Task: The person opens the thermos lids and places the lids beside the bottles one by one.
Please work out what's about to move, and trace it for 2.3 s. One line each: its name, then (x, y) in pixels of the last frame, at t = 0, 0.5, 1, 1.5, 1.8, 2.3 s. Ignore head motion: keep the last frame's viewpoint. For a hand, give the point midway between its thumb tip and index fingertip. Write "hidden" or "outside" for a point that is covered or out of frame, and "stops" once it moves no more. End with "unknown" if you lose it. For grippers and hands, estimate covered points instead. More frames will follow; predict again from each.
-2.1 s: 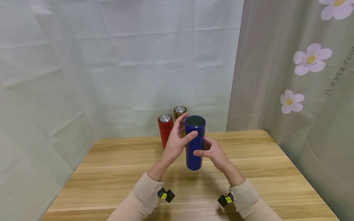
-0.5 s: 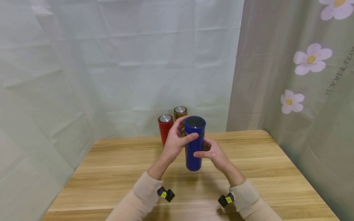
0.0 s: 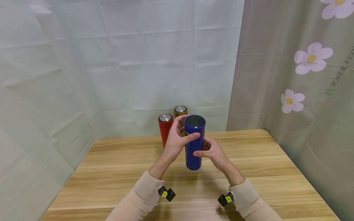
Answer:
blue thermos bottle: (194, 151) (194, 151) (194, 151) (195, 150) (195, 149) (201, 142)
blue thermos lid: (195, 124) (195, 124) (196, 124) (193, 121) (184, 117) (178, 119)
left hand: (188, 124) (188, 124) (188, 124) (185, 121) (177, 116) (171, 117)
right hand: (187, 144) (188, 144) (188, 144) (187, 144) (188, 143) (194, 138)

